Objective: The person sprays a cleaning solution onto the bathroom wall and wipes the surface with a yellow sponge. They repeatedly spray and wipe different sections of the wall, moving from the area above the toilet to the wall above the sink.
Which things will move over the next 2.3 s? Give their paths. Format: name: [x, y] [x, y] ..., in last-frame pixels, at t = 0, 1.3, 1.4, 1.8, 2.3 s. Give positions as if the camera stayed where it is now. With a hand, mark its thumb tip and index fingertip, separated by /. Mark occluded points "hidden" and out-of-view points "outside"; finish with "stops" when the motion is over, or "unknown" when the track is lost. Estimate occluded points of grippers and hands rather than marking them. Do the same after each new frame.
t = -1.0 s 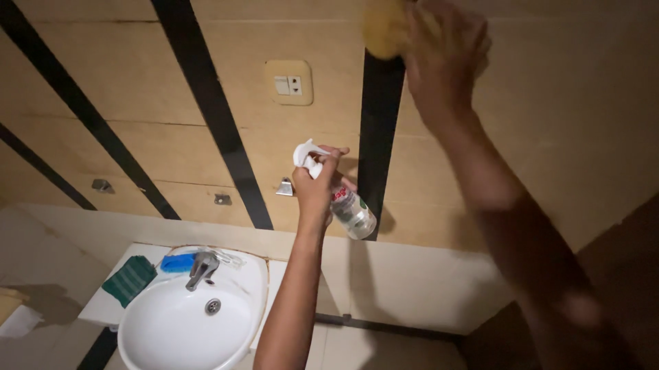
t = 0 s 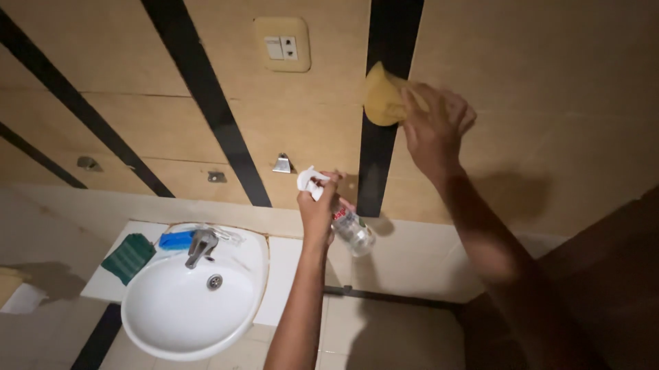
yellow sponge: [387, 97] [345, 207] [346, 217] [355, 205] [399, 48]
clear spray bottle with white trigger: [345, 220] [342, 257] [341, 258] [346, 255] [374, 233]
left hand: [335, 178]/[336, 176] [331, 219]/[333, 220] [328, 220]/[329, 220] [334, 217]/[333, 218] [364, 192]/[362, 192]
right hand: [407, 121]/[405, 96] [360, 225]/[353, 212] [362, 233]/[354, 222] [379, 213]/[364, 202] [440, 65]/[422, 40]

